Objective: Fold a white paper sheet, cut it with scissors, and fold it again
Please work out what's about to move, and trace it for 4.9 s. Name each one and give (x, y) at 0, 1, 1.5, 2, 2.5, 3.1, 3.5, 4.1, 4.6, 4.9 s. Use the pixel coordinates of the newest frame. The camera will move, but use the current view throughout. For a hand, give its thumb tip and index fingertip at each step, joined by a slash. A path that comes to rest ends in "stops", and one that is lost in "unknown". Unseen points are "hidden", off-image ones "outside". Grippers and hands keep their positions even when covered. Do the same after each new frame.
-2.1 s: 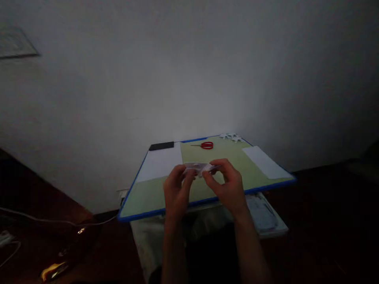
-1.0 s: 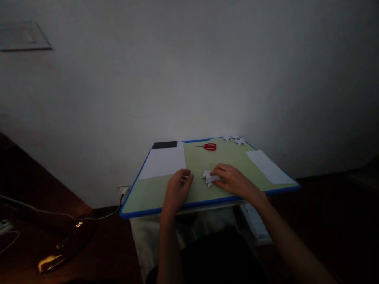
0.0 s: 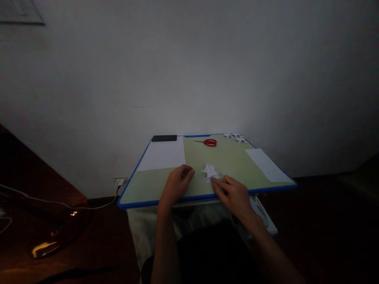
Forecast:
white origami frog: (210, 173) (207, 171) (205, 170) (203, 169) (205, 169) (204, 169) (202, 163) (201, 163) stops
right hand: (214, 185)/(210, 180) (208, 183)/(209, 173) (209, 183)/(210, 166) (206, 182)/(210, 168) (208, 184)/(210, 174) (203, 185)/(204, 172) (206, 186)/(208, 175) (199, 175)/(207, 166) (197, 175)/(205, 165) (198, 178)/(205, 164)

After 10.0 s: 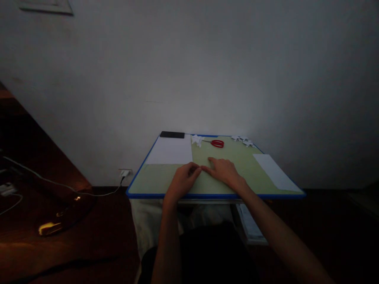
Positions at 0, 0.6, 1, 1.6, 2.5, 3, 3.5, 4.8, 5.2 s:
white origami frog: (197, 140) (197, 140) (197, 140) (197, 140) (193, 147) (239, 144) (252, 139) (247, 140) (247, 140)
right hand: (200, 166)/(209, 160) (201, 162)/(207, 158) (195, 145)/(195, 141) (195, 144)/(196, 140) (197, 152)/(195, 147) (231, 150)/(231, 144) (224, 144)/(234, 144) (229, 141)/(239, 141) (229, 141)/(238, 141)

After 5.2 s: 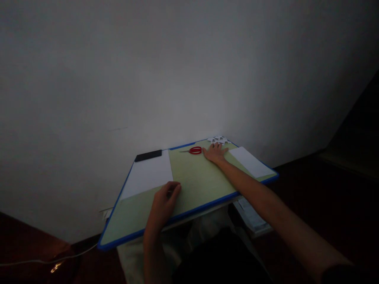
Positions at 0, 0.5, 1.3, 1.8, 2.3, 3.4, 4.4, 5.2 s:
white paper sheet: (149, 174) (149, 174) (149, 174) (149, 174) (149, 174) (149, 172) (134, 159) (136, 154)
left hand: (180, 186)/(181, 186) (180, 186)/(181, 187) (112, 208)/(117, 208) (124, 195)/(125, 191) (137, 195)/(134, 191) (139, 191)/(133, 191) (148, 194)/(148, 186) (140, 193)/(143, 186)
right hand: (204, 148)/(213, 144) (203, 147)/(210, 141) (158, 190)/(153, 181) (163, 186)/(158, 177) (165, 183)/(161, 177) (161, 179)/(161, 174) (136, 158)/(136, 151) (138, 154)/(140, 156)

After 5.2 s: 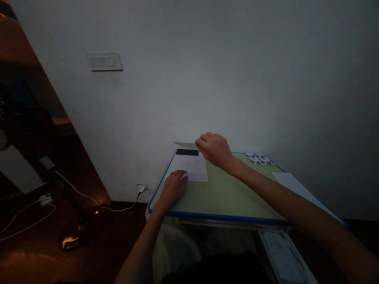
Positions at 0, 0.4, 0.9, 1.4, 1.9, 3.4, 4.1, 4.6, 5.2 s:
white paper sheet: (189, 145) (206, 174) (201, 170) (205, 150) (205, 154) (208, 164) (208, 164) (215, 156) (214, 147)
left hand: (186, 177)/(187, 173) (193, 158)/(191, 158) (200, 149)/(201, 150) (196, 141)/(197, 142) (199, 142)/(199, 142) (199, 141)/(206, 147) (203, 146)/(202, 144) (202, 147)/(197, 144) (203, 142)/(196, 139)
right hand: (199, 145)/(197, 147) (218, 190)/(214, 191) (225, 145)/(230, 139) (215, 146)/(216, 147) (215, 147)/(215, 147) (207, 162)/(202, 150) (210, 156)/(207, 146) (203, 172)/(199, 152) (213, 156)/(204, 147)

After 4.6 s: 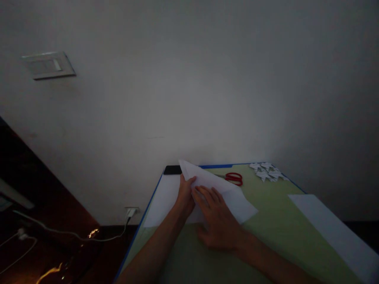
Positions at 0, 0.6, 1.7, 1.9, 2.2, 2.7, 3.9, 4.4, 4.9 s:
white paper sheet: (216, 195) (213, 181) (218, 143) (229, 139) (236, 155) (232, 144) (206, 148) (231, 150) (230, 150)
left hand: (197, 177)/(189, 170) (197, 173)/(187, 166) (203, 136)/(200, 136) (214, 117)/(210, 122) (214, 116)/(215, 120) (208, 111)/(210, 111) (180, 119)/(182, 121) (213, 100)/(201, 99) (209, 100)/(206, 106)
right hand: (200, 225)/(192, 191) (213, 194)/(198, 182) (237, 137)/(248, 111) (247, 114)/(280, 85) (252, 114)/(275, 99) (253, 114)/(247, 104) (219, 154)/(191, 128) (237, 125)/(238, 106) (250, 105)/(245, 96)

